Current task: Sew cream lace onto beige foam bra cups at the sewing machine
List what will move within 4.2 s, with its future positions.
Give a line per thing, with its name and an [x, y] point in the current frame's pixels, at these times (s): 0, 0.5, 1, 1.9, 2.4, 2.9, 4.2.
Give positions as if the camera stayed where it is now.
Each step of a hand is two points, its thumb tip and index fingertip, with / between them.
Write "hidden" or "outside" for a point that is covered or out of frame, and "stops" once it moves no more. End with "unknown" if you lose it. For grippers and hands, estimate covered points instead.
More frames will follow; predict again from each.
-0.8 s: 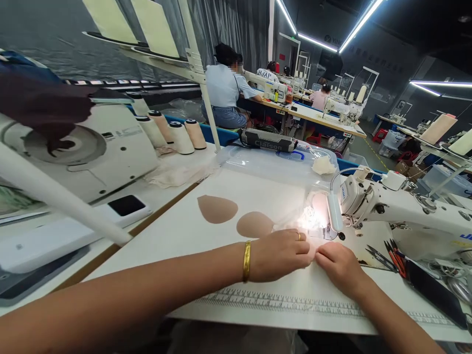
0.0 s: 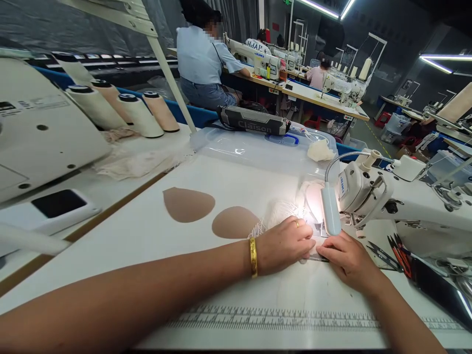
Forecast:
cream lace fabric piece: [286, 222] [285, 220] [290, 204] [290, 202] [295, 189] [294, 248] [307, 273]
left hand: [309, 249]/[302, 251] [310, 253]/[306, 250] [315, 238]/[317, 234] [315, 229]/[315, 233] [308, 213]/[314, 218] [293, 271]/[297, 261] [304, 249]/[311, 247]
right hand: [332, 252]/[315, 254] [330, 254]/[314, 255] [331, 244]/[319, 244] [333, 243]/[323, 246] [326, 238]/[321, 234] [302, 268]/[315, 239] [324, 273]/[336, 243]

